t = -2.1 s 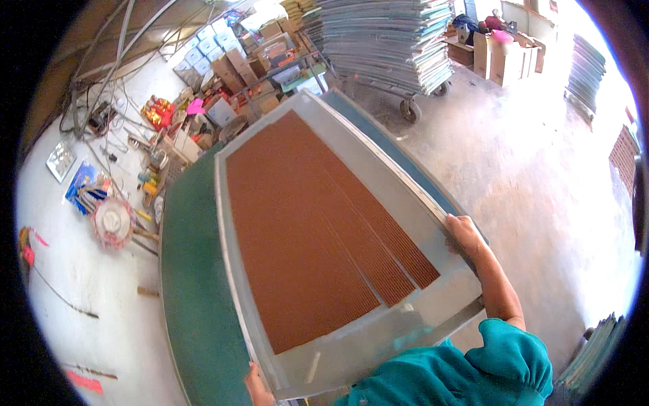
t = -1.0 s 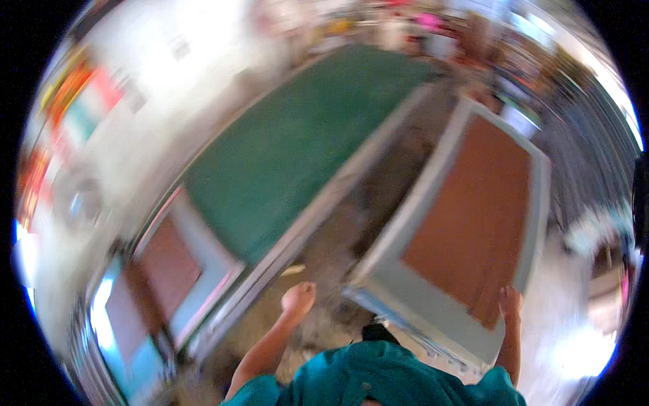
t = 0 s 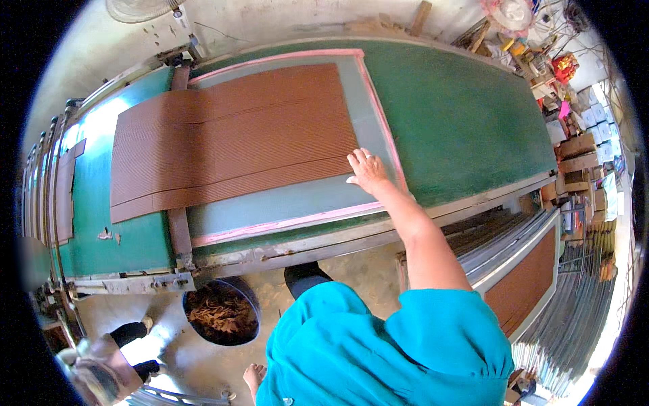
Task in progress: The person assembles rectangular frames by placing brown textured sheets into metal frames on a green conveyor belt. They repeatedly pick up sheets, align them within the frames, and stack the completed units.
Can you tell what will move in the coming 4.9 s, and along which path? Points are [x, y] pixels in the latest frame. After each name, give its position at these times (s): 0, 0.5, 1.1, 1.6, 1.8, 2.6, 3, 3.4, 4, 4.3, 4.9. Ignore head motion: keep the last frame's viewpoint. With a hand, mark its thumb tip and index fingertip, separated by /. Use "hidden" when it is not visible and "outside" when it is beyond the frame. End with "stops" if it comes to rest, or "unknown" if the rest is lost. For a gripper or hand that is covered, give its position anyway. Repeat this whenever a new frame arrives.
small torn brown scrap: [107, 235] [107, 235] [107, 235] [107, 235] [107, 235] [118, 299] hidden hidden hidden hidden hidden
bunch of brown ribbed offcuts: hidden hidden hidden [83, 167] [83, 167] [83, 167] [83, 167] [108, 136] [127, 139] [131, 211] hidden
left hand: [255, 364]/[258, 365] [241, 352]/[245, 353] [242, 356]/[247, 355] [260, 378]/[265, 377] [247, 381]/[250, 377] [111, 321]/[110, 317] [121, 263]/[129, 263] [129, 222]/[137, 225] [152, 219]/[160, 222] [156, 232]/[169, 225] [177, 360]/[177, 357]
right hand: [350, 178]/[351, 158] [378, 175]/[379, 156] [362, 184]/[372, 170] [193, 247]/[191, 238] [178, 226]/[175, 221] [132, 299]/[129, 298] [128, 239]/[121, 229] [118, 173]/[117, 161] [146, 143]/[151, 135] [162, 239]/[161, 231] [186, 248]/[187, 243]

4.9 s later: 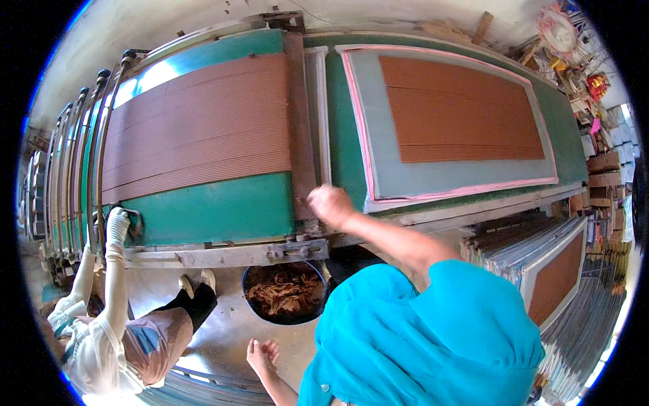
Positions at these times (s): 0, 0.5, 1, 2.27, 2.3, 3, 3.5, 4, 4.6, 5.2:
pink-edged mesh frame with brown sheet: [464, 112] [464, 112] [464, 112] [484, 130] [487, 131] [500, 202] [534, 251] [552, 288] [554, 282] [565, 276]
left hand: [258, 342]/[254, 339] [254, 355]/[251, 350] [246, 337]/[239, 327] [424, 53]/[410, 55] [426, 55]/[411, 58] [443, 148]/[436, 162] [503, 184]/[494, 193] [549, 226]/[540, 228] [533, 266]/[531, 259] [389, 294]/[381, 290]
right hand: [313, 210]/[312, 205] [298, 203]/[298, 201] [268, 307]/[259, 308] [491, 213]/[481, 223] [499, 217]/[488, 223] [524, 312]/[512, 313] [524, 352]/[513, 350] [535, 358]/[527, 357] [529, 345]/[528, 348] [534, 199]/[532, 197]

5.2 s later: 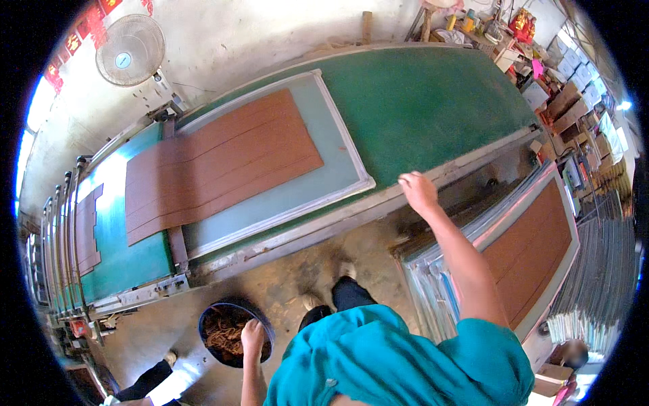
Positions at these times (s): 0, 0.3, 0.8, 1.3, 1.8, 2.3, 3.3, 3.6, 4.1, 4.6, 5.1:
grey-edged mesh frame with brown sheet: [253, 157] [253, 157] [253, 157] [253, 157] [253, 157] [253, 157] [253, 157] [253, 157] [253, 157] [253, 157] [315, 121]
bunch of brown ribbed offcuts: hidden hidden [94, 208] [94, 208] [94, 208] [94, 208] [106, 211] [113, 235] [141, 323] hidden hidden
left hand: [261, 323]/[259, 320] [249, 342]/[245, 340] [262, 344]/[262, 344] [258, 372]/[259, 371] [185, 344]/[187, 342] [131, 268]/[138, 273] [141, 249]/[152, 252] [148, 252]/[157, 244] [170, 350]/[170, 353] [165, 259]/[170, 258] [223, 115]/[222, 108]
right hand: [403, 180]/[404, 179] [357, 151]/[357, 148] [334, 153]/[335, 147] [194, 353]/[190, 351] [159, 268]/[163, 267] [116, 200]/[114, 190] [139, 224]/[141, 213] [153, 249]/[155, 246] [165, 335]/[167, 331] [253, 269]/[256, 273] [282, 229]/[275, 246]

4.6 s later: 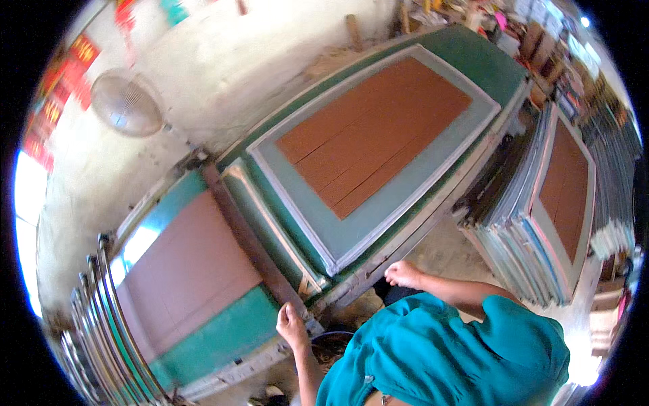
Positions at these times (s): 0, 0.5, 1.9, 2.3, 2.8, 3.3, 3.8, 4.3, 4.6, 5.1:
grey-edged mesh frame with brown sheet: [373, 137] [378, 129] [501, 200] [562, 204] [602, 197] [600, 181] [589, 176] [589, 176] hidden hidden
left hand: [287, 305]/[289, 303] [278, 137]/[271, 131] [334, 227]/[337, 247] [424, 197]/[422, 209] [525, 155]/[519, 167] [522, 185]/[510, 187] [455, 271]/[448, 274] [411, 387]/[410, 387] [412, 381]/[405, 388] [392, 381]/[388, 381]
right hand: [385, 273]/[386, 277] [387, 227]/[385, 246] [549, 267]/[538, 281] [574, 277]/[564, 286] [595, 263]/[589, 270] [578, 268]/[575, 279] [557, 195]/[557, 196] [445, 261]/[444, 256] [391, 265]/[391, 260] [341, 289]/[342, 283]

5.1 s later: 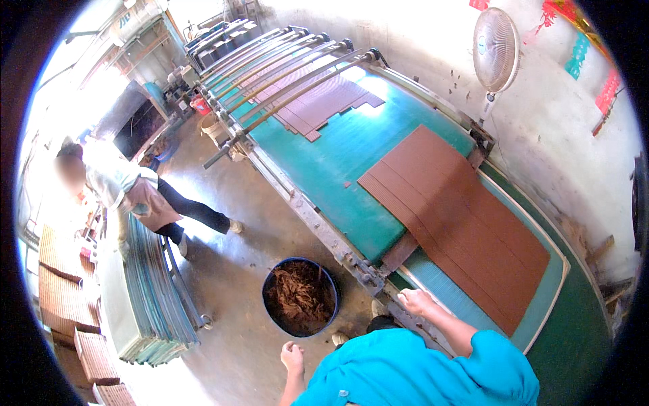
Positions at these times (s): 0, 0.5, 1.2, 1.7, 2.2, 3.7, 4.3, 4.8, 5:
cream-edged teal mesh frame with brown sheet: [479, 254] [479, 254] [479, 254] [479, 254] [479, 254] [479, 254] [479, 254] [479, 254] [530, 295]
bunch of brown ribbed offcuts: [357, 104] [357, 104] [357, 104] [395, 108] [384, 104] [250, 228] hidden hidden hidden
left hand: [294, 347]/[293, 343] [280, 377]/[284, 376] [289, 245]/[288, 242] [331, 181]/[325, 185] [340, 189]/[334, 191] [249, 275]/[247, 275] [337, 270]/[337, 265] [498, 217]/[503, 210] [511, 206]/[513, 197]
right hand: [400, 297]/[402, 297] [390, 328]/[390, 325] [407, 229]/[410, 226] [399, 119]/[408, 118] [379, 149]/[392, 144] [267, 260]/[271, 260] [395, 337]/[396, 336] [452, 326]/[437, 326] [456, 328]/[442, 329]

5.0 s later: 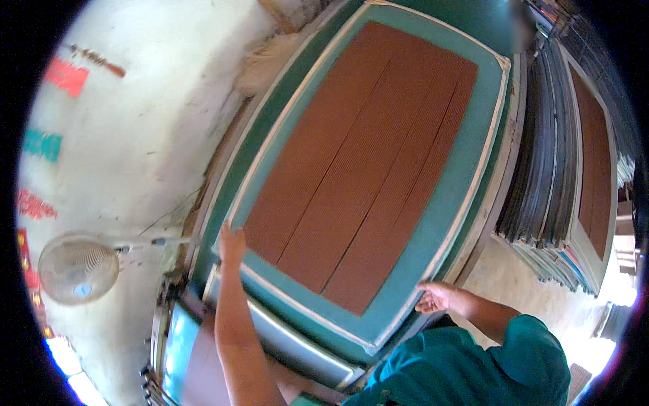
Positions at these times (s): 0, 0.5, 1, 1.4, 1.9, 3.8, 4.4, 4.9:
cream-edged teal mesh frame with brown sheet: [363, 167] [387, 148] [448, 229] [496, 277] [596, 215] hidden hidden hidden
left hand: [239, 227]/[225, 219] [258, 209]/[252, 209] [315, 337]/[321, 334] [363, 372]/[362, 363] [534, 259]/[515, 258] unknown
right hand: [416, 285]/[416, 295] [476, 253]/[474, 261] [553, 281]/[543, 289] [572, 307]/[563, 309] [609, 277]/[600, 284] [496, 331]/[498, 324] [397, 363]/[399, 356] [409, 363]/[404, 363]

